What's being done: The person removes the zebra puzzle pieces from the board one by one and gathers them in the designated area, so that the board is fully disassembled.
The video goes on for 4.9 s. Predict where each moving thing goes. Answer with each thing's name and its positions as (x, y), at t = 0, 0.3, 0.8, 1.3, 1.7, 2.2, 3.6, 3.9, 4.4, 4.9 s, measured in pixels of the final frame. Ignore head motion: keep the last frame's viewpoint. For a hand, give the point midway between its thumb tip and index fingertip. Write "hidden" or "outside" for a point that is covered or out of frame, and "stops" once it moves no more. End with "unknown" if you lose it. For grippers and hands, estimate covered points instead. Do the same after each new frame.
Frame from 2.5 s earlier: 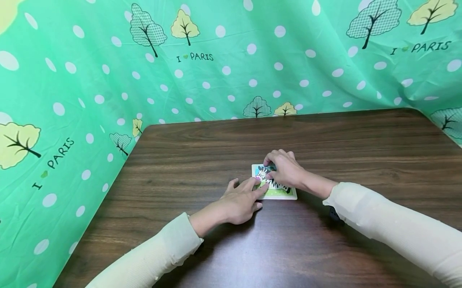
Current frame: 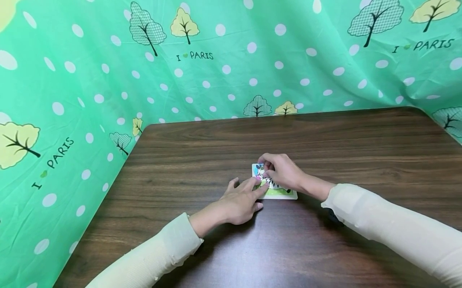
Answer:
blue puzzle piece with zebra head: (260, 170) (266, 165) (300, 158) (313, 165) (316, 165) hidden (317, 164) stops
right hand: (270, 169) (276, 165) (310, 159) (325, 164) (328, 164) (315, 162) (276, 172) stops

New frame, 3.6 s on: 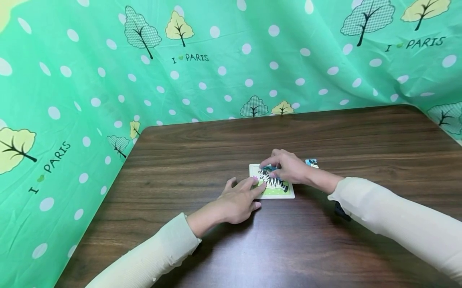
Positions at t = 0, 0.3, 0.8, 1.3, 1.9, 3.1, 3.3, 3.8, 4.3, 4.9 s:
puzzle piece with dark green tree and mane: (269, 170) (269, 170) (269, 170) (270, 169) (274, 170) (328, 159) (334, 161) (338, 164) (343, 162) (343, 162)
right hand: (272, 172) (271, 173) (273, 173) (274, 173) (276, 174) (332, 161) (336, 163) (340, 164) (330, 157) (304, 162)

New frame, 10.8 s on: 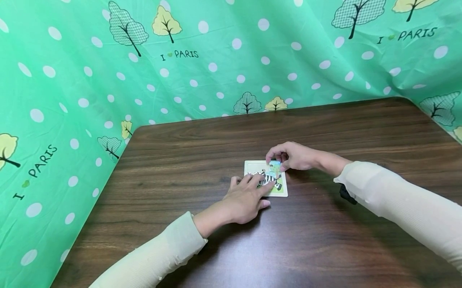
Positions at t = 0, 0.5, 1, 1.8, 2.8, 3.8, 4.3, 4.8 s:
light blue and green corner puzzle piece: (275, 166) (275, 166) (277, 166) (315, 152) (363, 155) (360, 154) stops
right hand: (283, 169) (282, 169) (283, 170) (323, 153) (369, 154) (337, 145) (293, 162) (280, 172)

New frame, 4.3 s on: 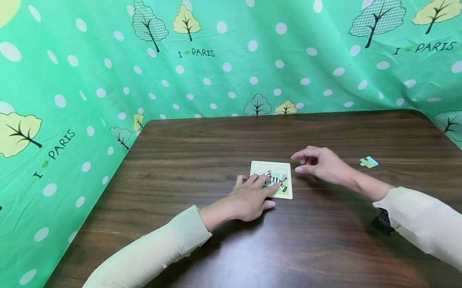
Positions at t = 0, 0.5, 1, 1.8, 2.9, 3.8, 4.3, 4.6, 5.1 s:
puzzle piece with striped zebra rump: (280, 179) (280, 179) (280, 179) (279, 178) (279, 178) (280, 178) (281, 176) (283, 176) (299, 172)
right hand: (302, 165) (288, 175) (285, 175) (285, 179) (285, 180) (287, 180) (288, 179) (289, 179) (307, 173)

